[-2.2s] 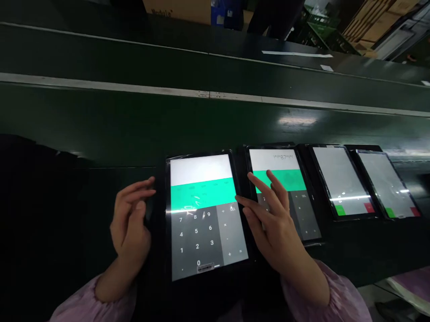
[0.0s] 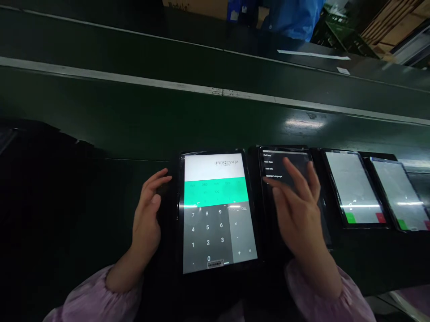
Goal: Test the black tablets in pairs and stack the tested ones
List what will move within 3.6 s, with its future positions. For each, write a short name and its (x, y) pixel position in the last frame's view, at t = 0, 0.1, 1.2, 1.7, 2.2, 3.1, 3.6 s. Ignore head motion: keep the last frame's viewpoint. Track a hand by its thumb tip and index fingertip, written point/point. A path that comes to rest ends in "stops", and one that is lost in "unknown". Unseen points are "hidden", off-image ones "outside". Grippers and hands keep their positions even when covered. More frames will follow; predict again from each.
left hand: (159, 188)/(172, 181) (162, 184)/(171, 173) (175, 171)/(171, 153) (175, 172)/(174, 152) (176, 163)/(176, 151) (176, 163)/(175, 151) (183, 165)/(176, 153)
right hand: (272, 190)/(258, 179) (288, 185)/(274, 175) (303, 198)/(286, 187) (296, 202)/(281, 199) (294, 177)/(283, 167) (300, 177)/(283, 176) (297, 178)/(281, 177)

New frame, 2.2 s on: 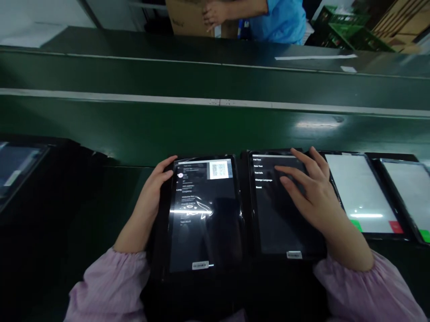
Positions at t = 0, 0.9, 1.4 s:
right hand: (283, 178)/(274, 169) (288, 178)/(273, 177) (285, 179)/(271, 178)

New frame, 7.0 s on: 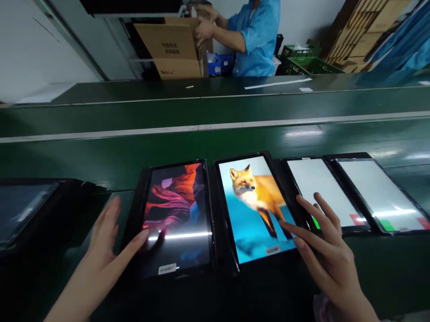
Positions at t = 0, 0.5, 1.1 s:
right hand: (295, 233)/(277, 220) (286, 251)/(267, 251) (290, 248)/(271, 248)

